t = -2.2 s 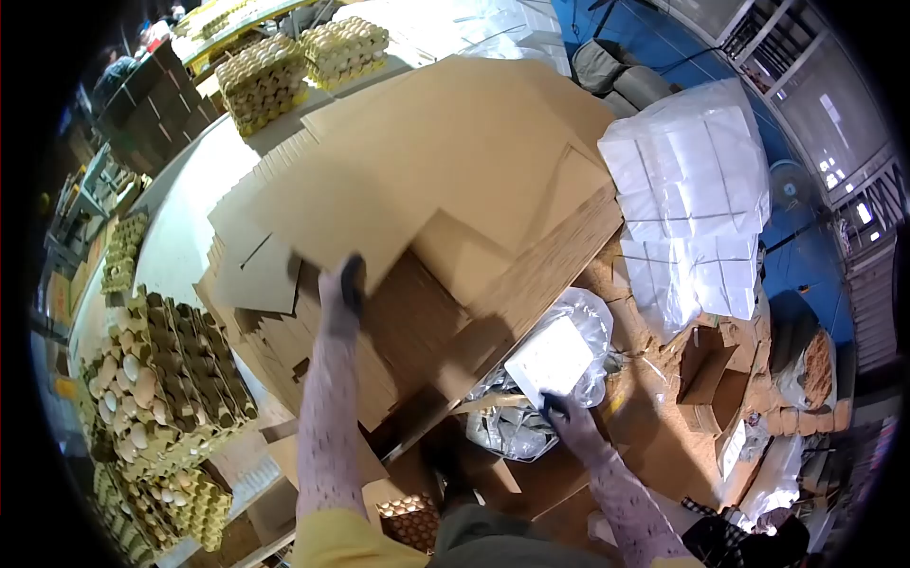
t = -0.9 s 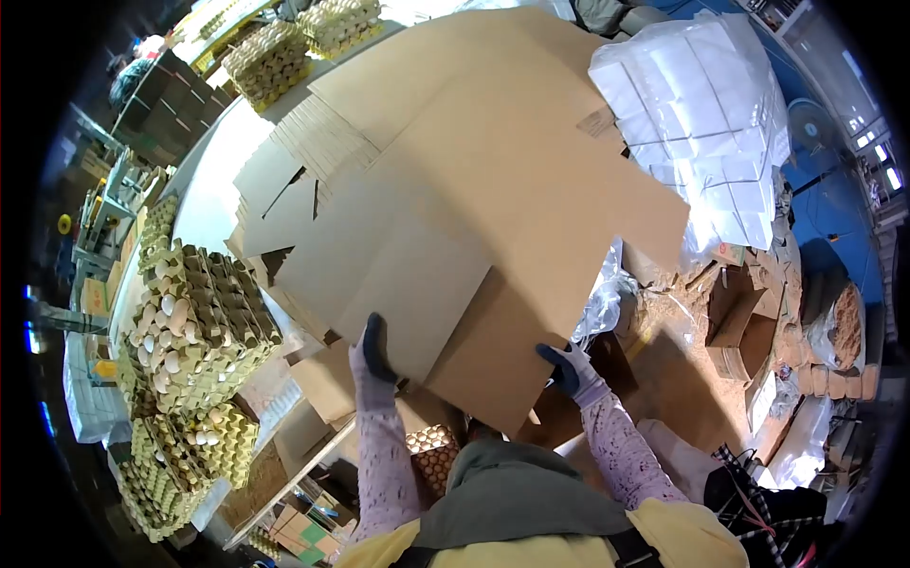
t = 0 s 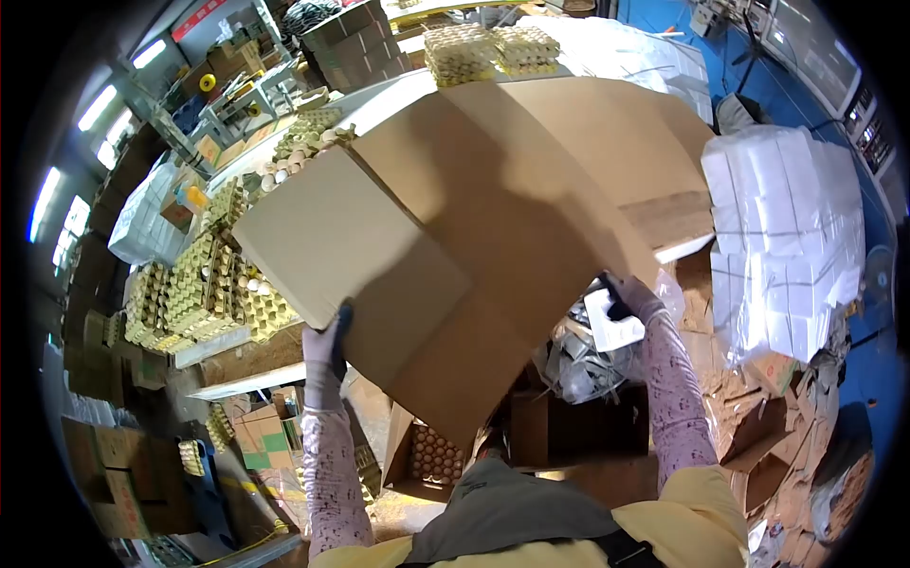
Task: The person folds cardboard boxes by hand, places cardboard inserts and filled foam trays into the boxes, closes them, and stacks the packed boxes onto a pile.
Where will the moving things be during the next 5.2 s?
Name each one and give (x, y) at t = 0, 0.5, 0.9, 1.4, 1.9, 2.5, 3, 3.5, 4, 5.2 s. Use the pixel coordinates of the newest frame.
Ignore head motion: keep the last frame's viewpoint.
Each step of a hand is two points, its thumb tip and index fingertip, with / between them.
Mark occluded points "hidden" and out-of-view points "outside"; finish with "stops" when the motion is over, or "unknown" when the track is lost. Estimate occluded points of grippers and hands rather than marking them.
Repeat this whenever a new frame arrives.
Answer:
large brown cardboard sheet: (448, 256) (380, 269) (289, 334) (303, 421) (236, 554) outside hidden hidden hidden hidden
torn cardboard piece with flaps: hidden hidden (485, 189) (384, 263) (439, 465) outside hidden hidden hidden hidden
left hand: (345, 307)/(342, 298) (365, 373)/(350, 362) (313, 429)/(307, 418) (306, 461)/(307, 447) outside unknown
right hand: (594, 275)/(598, 286) (380, 145)/(399, 150) (436, 42)/(451, 40) (401, 313)/(390, 248) (384, 419)/(366, 406) (254, 550)/(248, 539) unknown

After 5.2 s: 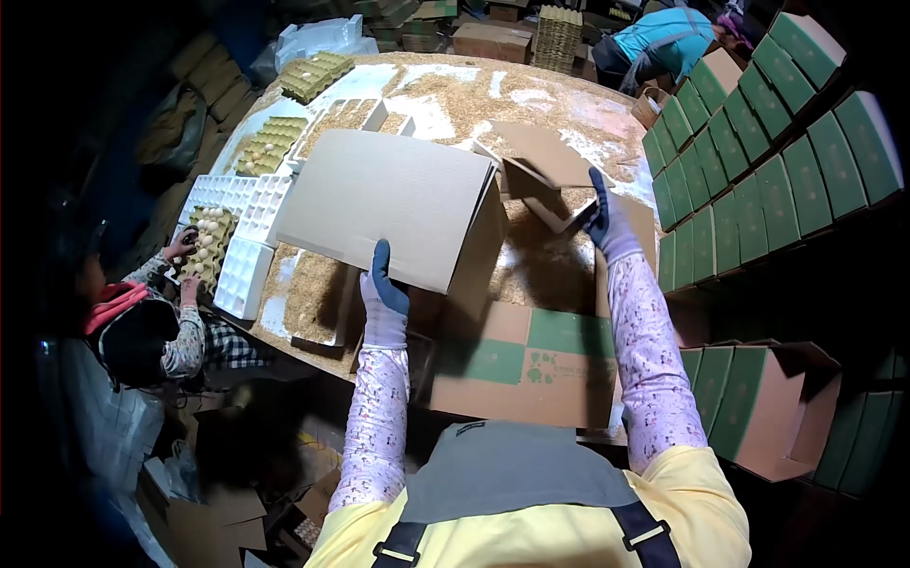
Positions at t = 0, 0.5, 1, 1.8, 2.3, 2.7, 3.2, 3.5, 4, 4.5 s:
large brown cardboard sheet: (391, 210) (323, 243) (440, 226) (501, 269) (408, 259) (497, 251) (411, 246) (423, 193) (432, 224) (432, 224)
torn cardboard piece with flaps: (555, 185) (584, 221) (623, 259) stops
cardboard insert sheet: hidden hidden hidden hidden (612, 251) (588, 226) (544, 182) (537, 191) (509, 238) (509, 238)
green and brown cardboard box: (523, 365) (523, 365) (523, 365) (523, 365) (523, 365) (523, 365) (523, 365) (523, 365) (523, 357) (600, 405)
left hand: (378, 243)/(386, 231) (315, 274)/(317, 263) (403, 285)/(396, 266) (402, 270)/(424, 270) (346, 241)/(340, 251) (448, 256)/(453, 245) (375, 196)/(380, 180) (375, 190)/(340, 197) (480, 411)/(486, 368) (496, 365)/(484, 353)
right hand: (596, 175)/(589, 186) (607, 221)/(607, 216) (508, 209)/(477, 222) (600, 266)/(587, 246) (663, 248)/(653, 238) (546, 261)/(565, 228) (618, 197)/(617, 182) (597, 223)/(608, 196) (595, 383)/(602, 395) (624, 309)/(629, 323)

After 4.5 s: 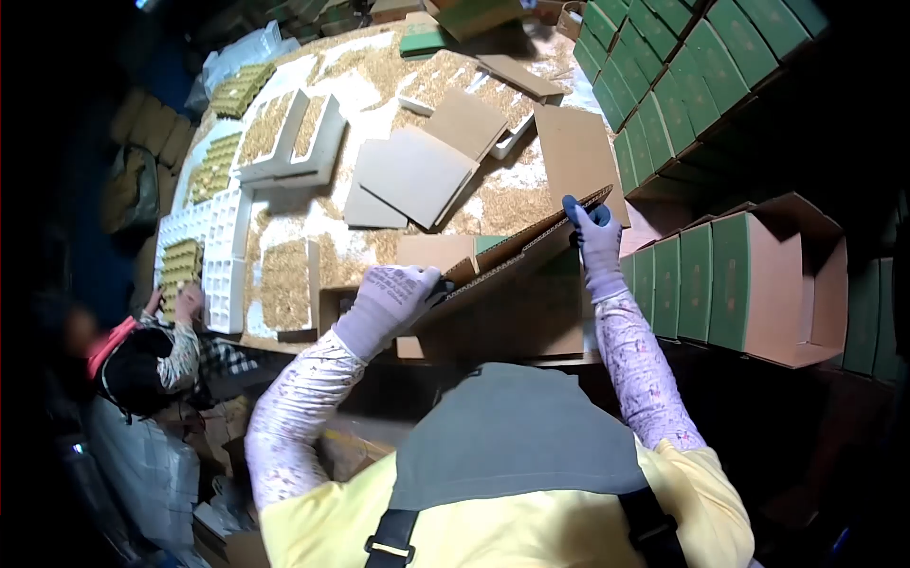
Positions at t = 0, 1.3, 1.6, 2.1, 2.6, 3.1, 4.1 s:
cardboard insert sheet: (418, 176) (418, 176) (418, 176) (396, 176) (443, 216) (462, 277) (471, 269)
green and brown cardboard box: (505, 284) (454, 230) (448, 278) (395, 253) (462, 271) (457, 264) (465, 266)
left hand: (440, 291)/(424, 282) (440, 273)/(408, 242) (414, 278)/(391, 242) (421, 264)/(387, 234) (421, 257)/(417, 235) (430, 250)/(405, 225) (266, 153)/(269, 162)
right hand: (571, 205)/(582, 219) (512, 290)/(523, 258) (501, 356)/(496, 333) (428, 194)/(456, 161) (506, 242)/(492, 223) (468, 258)/(462, 220) (545, 245)/(550, 226)

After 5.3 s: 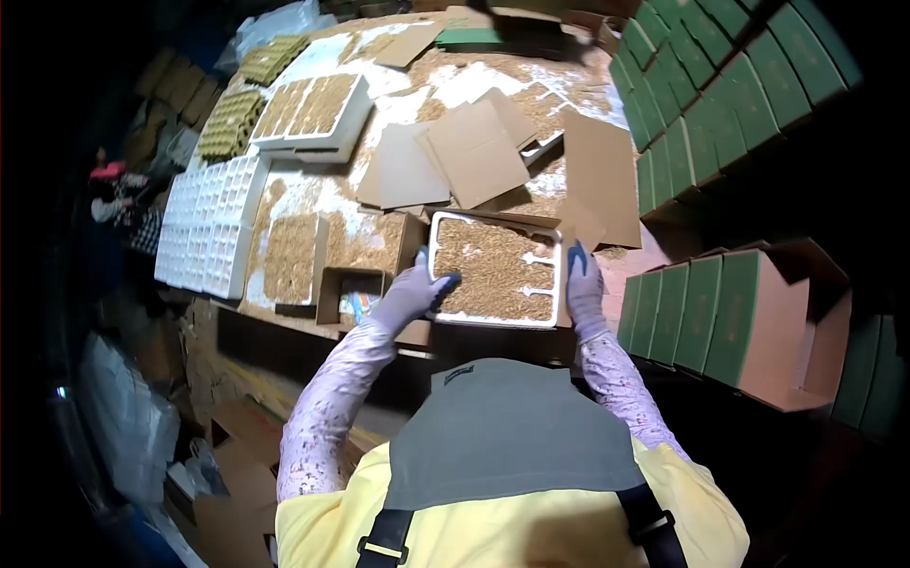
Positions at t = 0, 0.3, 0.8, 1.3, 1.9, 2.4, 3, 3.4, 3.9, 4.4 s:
creased cardboard insert sheet: hidden (590, 161) (535, 188) (466, 261) (500, 277) (722, 250) hidden hidden hidden hidden
green and brown cardboard box: (491, 281) (493, 277) (493, 277) (493, 277) (496, 276) (694, 242) (813, 335) (811, 321) stops
green and brown cardboard box: (407, 267) (407, 267) (407, 267) (407, 267) (407, 267) (407, 267) (407, 267) (488, 295) (514, 303) (540, 297)
left hand: (455, 281)/(422, 257) (449, 266)/(435, 261) (351, 287)/(349, 288) (371, 242)/(371, 233) (457, 261)/(443, 244) (543, 267)/(535, 225) (755, 364)/(773, 296) (442, 344)/(457, 322) (462, 285)/(456, 290) (519, 226)/(558, 208)
right hand: (574, 258)/(578, 245) (618, 207)/(651, 171) (605, 183)/(616, 161) (469, 290)/(463, 266) (535, 273)/(566, 268) (814, 431)/(818, 411) (797, 398)/(804, 375) (595, 371)/(587, 373) (604, 253)/(618, 276) (589, 363)/(572, 328)

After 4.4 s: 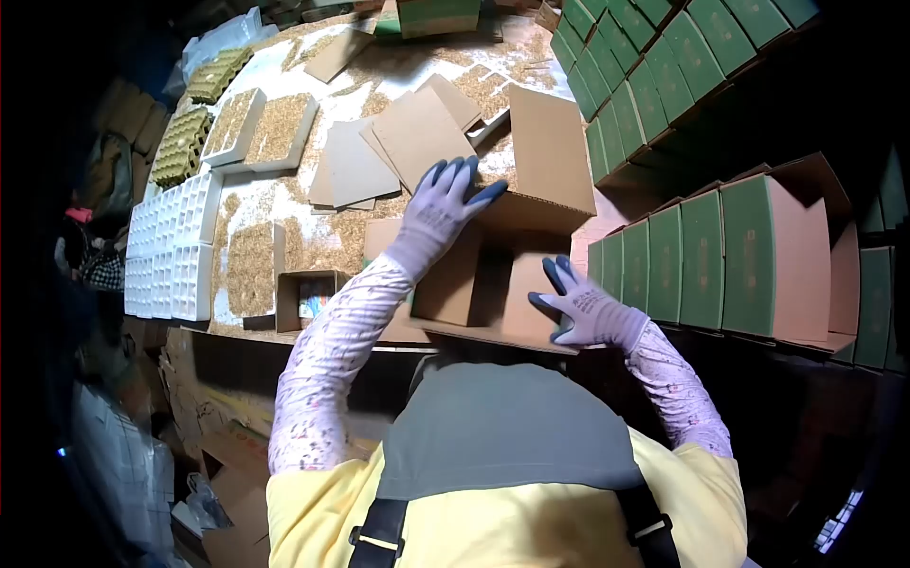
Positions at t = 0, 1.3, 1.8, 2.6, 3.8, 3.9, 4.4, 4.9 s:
cardboard insert sheet: (424, 135) (424, 135) (424, 135) hidden (413, 125) (433, 121) (433, 158) (466, 253)
green and brown cardboard box: (498, 270) (451, 267) (454, 259) (441, 298) (467, 258) (467, 258) (450, 261) (457, 265)
white foam tray filled with husks: (256, 270) (256, 270) (265, 276) (387, 182) (448, 259) (448, 259) (448, 259) hidden
small packet: hidden hidden hidden hidden hidden (297, 288) (442, 216) hidden
left hand: (466, 198)/(502, 174) (437, 304)/(431, 278) (237, 309)/(245, 327) (297, 222)/(311, 200) (312, 294)/(303, 293) (305, 293)/(298, 294) (367, 226)/(348, 202) (411, 254)/(389, 234)
right hand: (559, 331)/(536, 298) (503, 327)/(509, 315) (517, 253)/(534, 230) (525, 235)/(517, 231) (443, 133)/(457, 124) (464, 122)/(473, 118) (515, 231)/(504, 200) (522, 230)/(525, 219)

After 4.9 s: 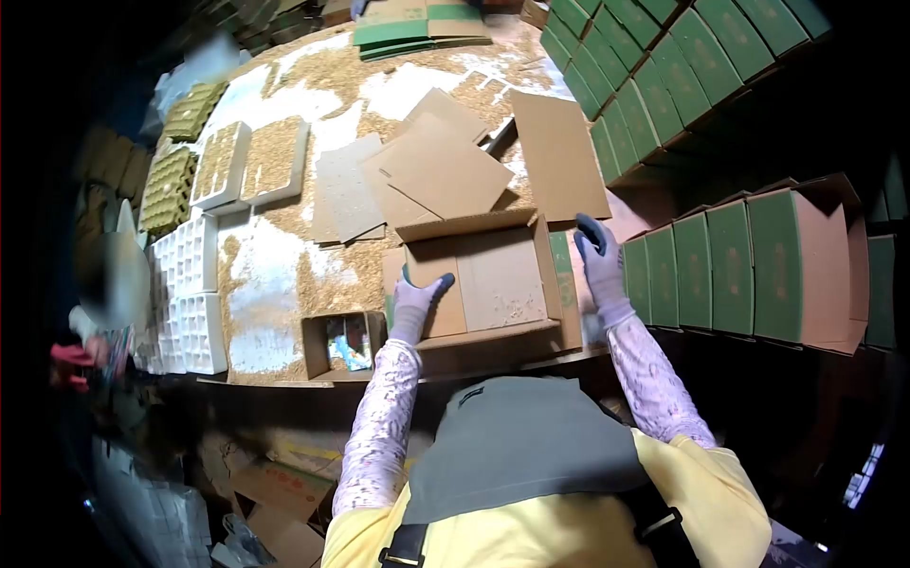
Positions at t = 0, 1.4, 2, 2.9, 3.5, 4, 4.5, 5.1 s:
green and brown cardboard box: (479, 284) (846, 251) (853, 255) stops
green and brown cardboard box: (563, 284) (563, 284) (535, 318) (526, 292) (504, 283) (517, 287) (511, 285) (494, 270)
white foam tray filled with husks: (220, 163) (220, 163) (220, 163) (220, 163) (220, 163) (218, 162) (226, 189) (391, 189)
left hand: (439, 286)/(410, 266) (829, 307)/(838, 246) (462, 371)/(449, 359) (561, 297)/(539, 227) (487, 314)/(472, 285) (228, 188)/(234, 202) (221, 225)/(227, 222) (307, 240)/(331, 217)
right hand: (553, 252)/(553, 238) (830, 309)/(832, 284) (651, 239)/(674, 238) (577, 309)/(597, 263) (540, 342)/(539, 320) (567, 276)/(578, 259) (564, 276)/(578, 269) (571, 255)/(561, 247)

